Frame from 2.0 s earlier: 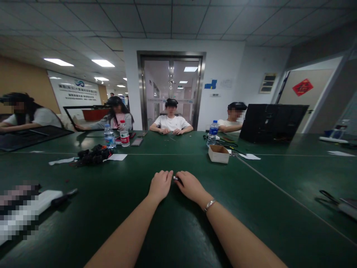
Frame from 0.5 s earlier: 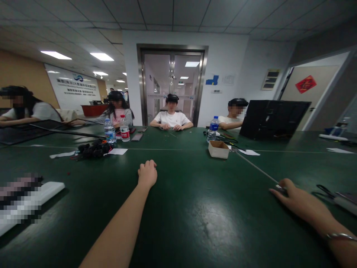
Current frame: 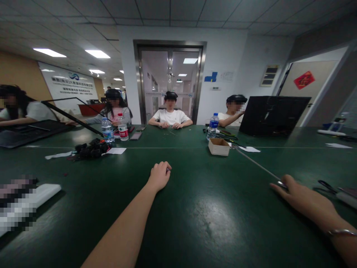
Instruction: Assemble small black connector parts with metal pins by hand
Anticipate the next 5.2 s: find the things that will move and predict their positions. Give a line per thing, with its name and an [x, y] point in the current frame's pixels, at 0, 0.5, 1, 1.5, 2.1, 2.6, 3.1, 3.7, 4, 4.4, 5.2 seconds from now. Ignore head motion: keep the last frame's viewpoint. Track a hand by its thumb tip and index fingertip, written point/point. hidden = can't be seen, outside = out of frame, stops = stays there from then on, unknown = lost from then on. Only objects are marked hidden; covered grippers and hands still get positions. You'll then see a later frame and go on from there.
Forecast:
black connector with silver metal band: [168, 169] [169, 170] [171, 169] [173, 168] [177, 171] stops
left hand: [170, 171]/[171, 170] [170, 171]/[171, 170] [175, 168]/[176, 169] [170, 161]/[172, 161] [173, 162]/[175, 158] [178, 163]/[174, 162] [175, 163]/[172, 162] [176, 164]/[174, 163] [176, 164]/[173, 165] [175, 163]/[172, 166] [177, 167]/[175, 165]
right hand: [277, 182]/[280, 187] [277, 183]/[278, 185] [266, 175]/[268, 168] [173, 175]/[175, 170] [174, 175]/[174, 169] [179, 171]/[176, 167] stops

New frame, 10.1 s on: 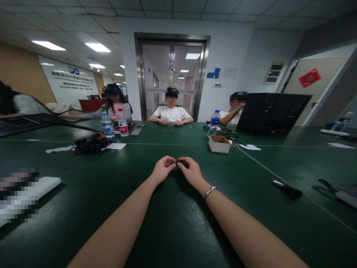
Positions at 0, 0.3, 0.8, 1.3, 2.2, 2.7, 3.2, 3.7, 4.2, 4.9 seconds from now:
left hand: [175, 166]/[176, 161] [174, 159]/[173, 163] [176, 160]/[174, 163] [176, 160]/[175, 163] [175, 162]/[175, 158] [174, 158]/[173, 165] [175, 161]/[176, 159] [174, 156]/[173, 165] [174, 161]/[177, 159] [177, 158]/[177, 159]

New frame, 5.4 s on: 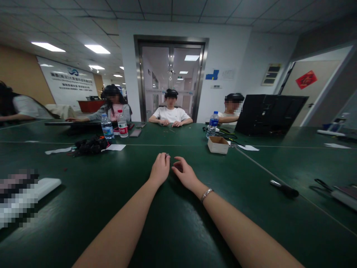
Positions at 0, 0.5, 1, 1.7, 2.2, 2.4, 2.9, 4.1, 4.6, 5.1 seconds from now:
black connector with silver metal band: [284, 189] [284, 189] hidden hidden [178, 165] [177, 165] [181, 166] [180, 163] stops
black connector with silver metal band: [168, 156] [124, 167] [76, 178] [64, 184] stops
left hand: [168, 157]/[170, 159] [100, 171]/[98, 174] [79, 181]/[73, 181] [123, 169]/[126, 167] [178, 168]/[181, 164] [176, 168]/[179, 162] [175, 168]/[178, 166] [174, 161]/[175, 165] [174, 160]/[174, 168] [174, 161]/[175, 164]
right hand: [173, 168]/[173, 159] [242, 168]/[245, 167] [254, 177]/[256, 178] [173, 171]/[172, 170] [181, 170]/[177, 167] [181, 171]/[175, 163] [181, 169]/[178, 165] [181, 168]/[178, 161] stops

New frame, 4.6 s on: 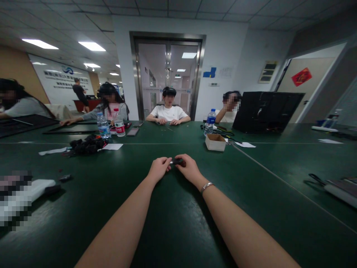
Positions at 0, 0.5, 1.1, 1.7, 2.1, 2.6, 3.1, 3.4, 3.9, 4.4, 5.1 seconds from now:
left hand: [172, 158]/[172, 166] [171, 159]/[172, 162] [172, 157]/[171, 166] [171, 156]/[171, 166] [170, 156]/[170, 166] [170, 156]/[170, 166] [170, 156]/[171, 162] [172, 160]/[171, 158] [174, 161]/[173, 160] [174, 161]/[173, 159] [171, 159]/[171, 157]

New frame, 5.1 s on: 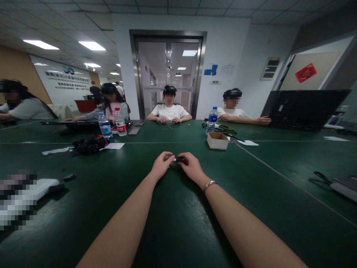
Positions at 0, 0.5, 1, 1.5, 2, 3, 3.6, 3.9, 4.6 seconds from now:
left hand: [174, 157]/[173, 156] [175, 160]/[173, 155] [173, 163]/[175, 158] [173, 156]/[173, 160] [175, 159]/[175, 160] [173, 157]/[173, 162] [171, 157]/[172, 164] stops

